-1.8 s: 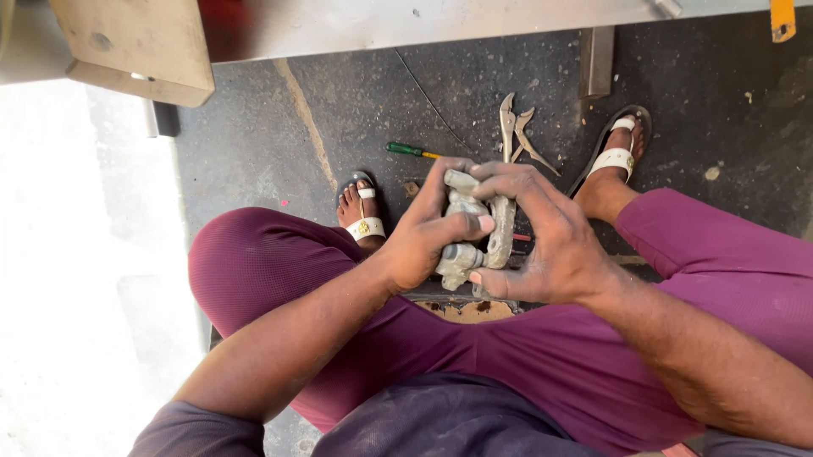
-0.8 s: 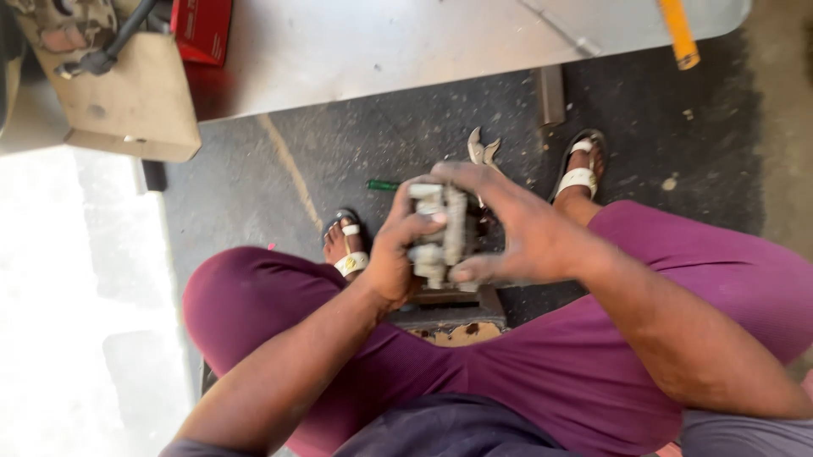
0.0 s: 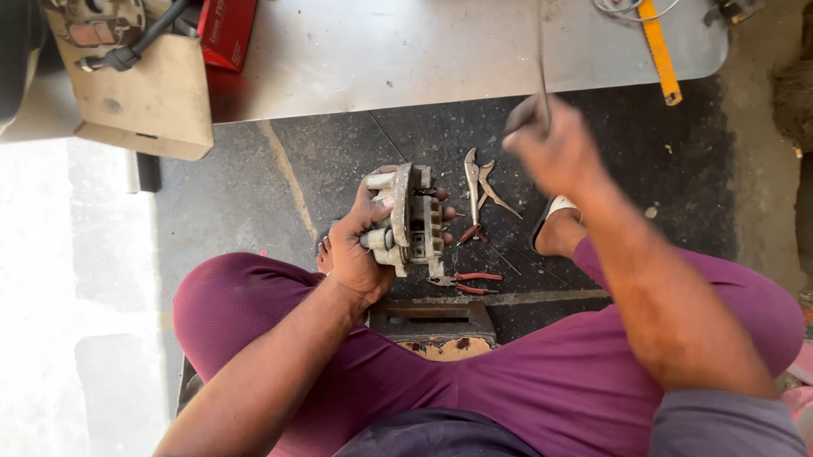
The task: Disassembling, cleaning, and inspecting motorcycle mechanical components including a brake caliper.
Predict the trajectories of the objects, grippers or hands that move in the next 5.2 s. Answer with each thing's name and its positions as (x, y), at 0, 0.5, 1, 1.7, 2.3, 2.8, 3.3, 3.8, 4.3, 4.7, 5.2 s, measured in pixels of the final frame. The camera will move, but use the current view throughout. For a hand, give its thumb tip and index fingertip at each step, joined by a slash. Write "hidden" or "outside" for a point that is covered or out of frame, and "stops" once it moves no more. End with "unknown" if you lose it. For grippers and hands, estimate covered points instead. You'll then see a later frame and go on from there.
grey metal brake caliper: (406, 221) (417, 223) (411, 220) (411, 219) (398, 211) (408, 202) (410, 202) (417, 202) (417, 203) (424, 205) (420, 212)
T-handle socket wrench: (542, 70) (494, 124) (516, 108) (477, 116) (535, 37) (599, 253) (511, 256) (491, 282) (497, 274) (526, 272) (497, 278)
small metal spring clip: (426, 192) (447, 195) (442, 197) (448, 199) (492, 77) stops
left hand: (387, 205)/(403, 167) (414, 217)/(411, 170) (406, 212)/(404, 167) (403, 214)/(403, 168) (403, 207)/(390, 167) (420, 222)/(402, 155) (426, 233)/(406, 163) (423, 231)/(413, 165) (427, 225)/(414, 165) (433, 227)/(417, 167) (427, 241)/(418, 179)
right hand: (513, 131)/(514, 125) (452, 208)/(452, 203) (469, 190)/(470, 189) (456, 204)/(459, 204) (518, 81)/(532, 68) (574, 282)/(564, 250) (563, 300)/(554, 272) (546, 302)/(543, 273) (547, 307)/(545, 276) (565, 313)/(563, 285) (551, 301)/(551, 270)

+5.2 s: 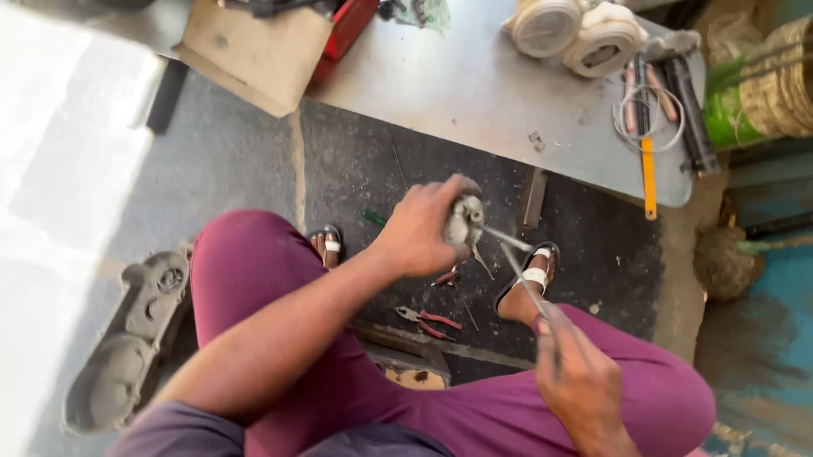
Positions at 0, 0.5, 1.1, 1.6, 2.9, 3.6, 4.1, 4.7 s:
T-handle socket wrench: (527, 289) (630, 168) (603, 153) stops
small metal spring clip: (536, 141) (536, 141) (536, 145) (524, 191) (504, 202) stops
left hand: (462, 248)/(474, 194) (472, 216)/(471, 166) (453, 188)/(464, 172) (458, 189)/(465, 176) (459, 189)/(486, 193) (451, 195)/(469, 190) (448, 196)/(466, 193) (447, 201)/(468, 202)
right hand: (550, 326)/(557, 300) (632, 200)/(638, 192) (518, 184)/(529, 155) (525, 208)/(529, 196) (505, 222)/(506, 210) (496, 216)/(503, 208) stops

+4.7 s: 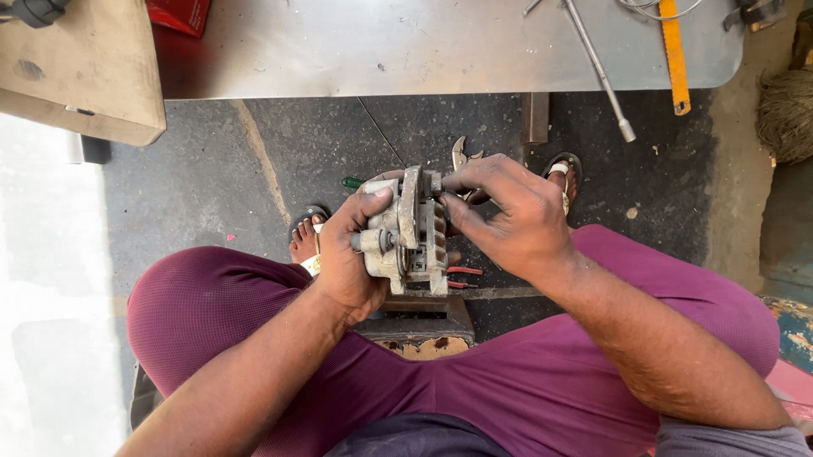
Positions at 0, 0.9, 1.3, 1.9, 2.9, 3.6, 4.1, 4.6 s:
grey metal brake caliper: (406, 230) (402, 239) (356, 202) (338, 208) (396, 261) (409, 253) (412, 256) (399, 253)
green and yellow screwdriver: (353, 183) (353, 183) (353, 183) hidden (571, 297) (576, 288) (583, 277) (530, 223)
small metal spring clip: (437, 194) (430, 209) (377, 169) (365, 174) (431, 232) (439, 225) (441, 224) hidden
left hand: (379, 193)/(416, 177) (380, 209)/(413, 180) (318, 183)/(358, 146) (292, 186)/(346, 147) (368, 241)/(415, 174) (382, 221)/(437, 186) (381, 218)/(460, 201) (370, 222)/(435, 186)
right hand: (449, 200)/(451, 182) (566, 104)/(583, 74) (444, 219)/(447, 209) (422, 213)/(420, 202) (603, 292)/(572, 270) (595, 291)/(561, 262) (592, 282)/(566, 253) (534, 234)/(540, 208)

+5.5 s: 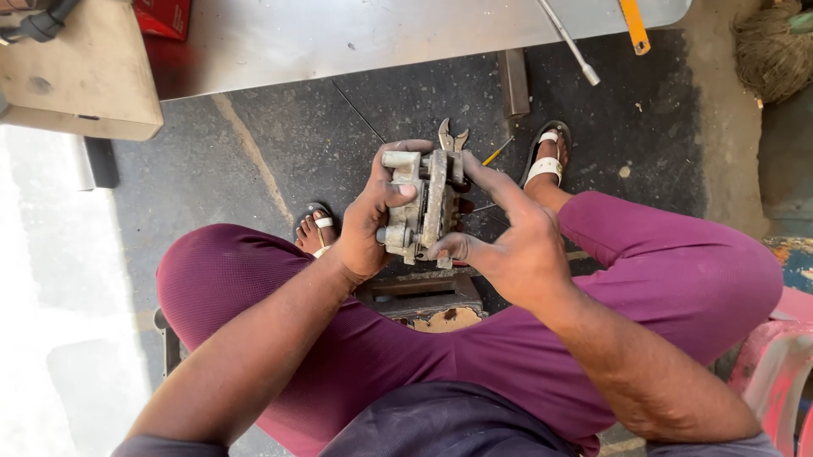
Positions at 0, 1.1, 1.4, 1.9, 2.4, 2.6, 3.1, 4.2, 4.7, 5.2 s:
grey metal brake caliper: (420, 207) (420, 209) (439, 205) (446, 224) (438, 240) (427, 224) (321, 143) (309, 132) (332, 155) (357, 164)
worn brake pad: hidden hidden (355, 219) (355, 219) (355, 219) (355, 219) hidden (394, 207) (368, 227) (268, 219)
worn brake pad: hidden hidden hidden (337, 225) (337, 225) (337, 225) hidden (413, 215) (475, 220) hidden
left hand: (407, 189)/(425, 143) (425, 218)/(411, 155) (452, 251)/(437, 165) (459, 273)/(452, 212) (436, 205)/(462, 210) (415, 186)/(428, 172) (242, 122)/(338, 108) (231, 113)/(303, 100) (252, 131)/(342, 114) (283, 136)/(353, 121)
right hand: (436, 248)/(472, 158) (426, 256)/(452, 165) (525, 180)/(473, 148) (456, 186)/(417, 201) (423, 127)/(397, 192) (417, 85)/(382, 160) (453, 131)/(444, 144) (406, 188)/(396, 187) (454, 216)/(467, 191) (398, 214)/(378, 199)

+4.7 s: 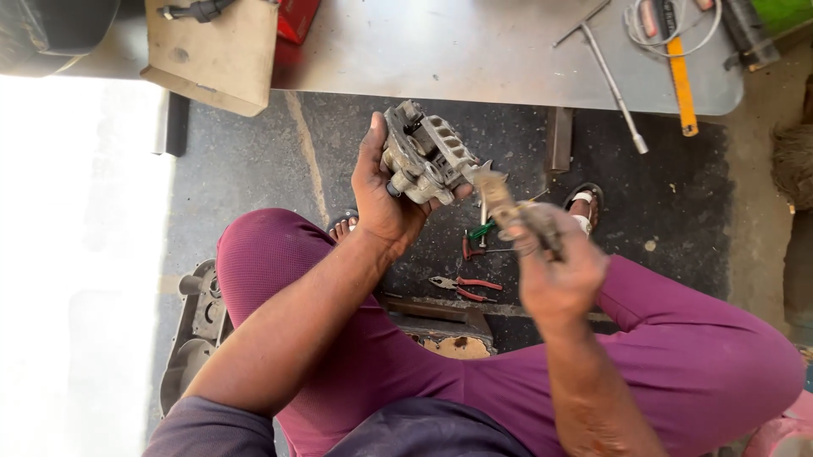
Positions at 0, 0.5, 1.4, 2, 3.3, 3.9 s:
grey metal brake caliper: (424, 155) (441, 168) (437, 160) (443, 158) (420, 144) (416, 148)
worn brake pad: (498, 198) (470, 159) (491, 135) (495, 130) (395, 124) (396, 129)
worn brake pad: (542, 231) hidden hidden hidden (450, 165) (424, 138)
left hand: (368, 121)/(438, 123) (388, 131)/(443, 131) (396, 134)/(443, 123) (405, 137)/(453, 124) (363, 116)/(424, 117) (373, 124)/(416, 119)
right hand: (516, 228)/(531, 208) (475, 214)/(471, 194) (475, 206)/(469, 180) (478, 208)/(468, 190) (482, 198)/(485, 180) (462, 174)/(458, 165)

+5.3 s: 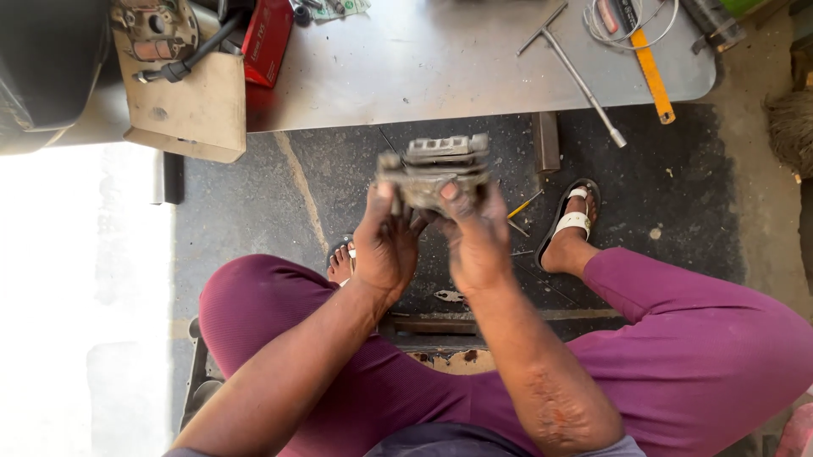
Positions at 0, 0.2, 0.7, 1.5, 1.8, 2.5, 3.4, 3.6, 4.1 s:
grey metal brake caliper: (434, 175) (454, 202) (453, 242) (460, 258) (458, 252) (404, 209) (393, 209) (401, 206) (413, 237)
worn brake pad: (438, 169) (454, 202) (451, 225) (463, 235) (459, 236) hidden (370, 174) (385, 174) (412, 210)
worn brake pad: (438, 161) (451, 196) (445, 220) (456, 232) (452, 233) hidden (362, 173) (377, 172) (404, 206)
left hand: (383, 192)/(399, 164) (402, 189)/(397, 154) (466, 225)/(466, 209) (462, 259)/(470, 219) (458, 255)/(469, 215) (369, 173)/(387, 169) (367, 184)/(380, 173) (379, 183)/(396, 173) (396, 223)/(433, 206)
right hand: (452, 200)/(452, 163) (462, 232)/(464, 186) (458, 270)/(478, 203) (464, 299)/(478, 203) (464, 297)/(465, 222) (532, 152)/(538, 148) (437, 288)/(440, 282) (420, 293)/(415, 287) (436, 227)/(436, 222)

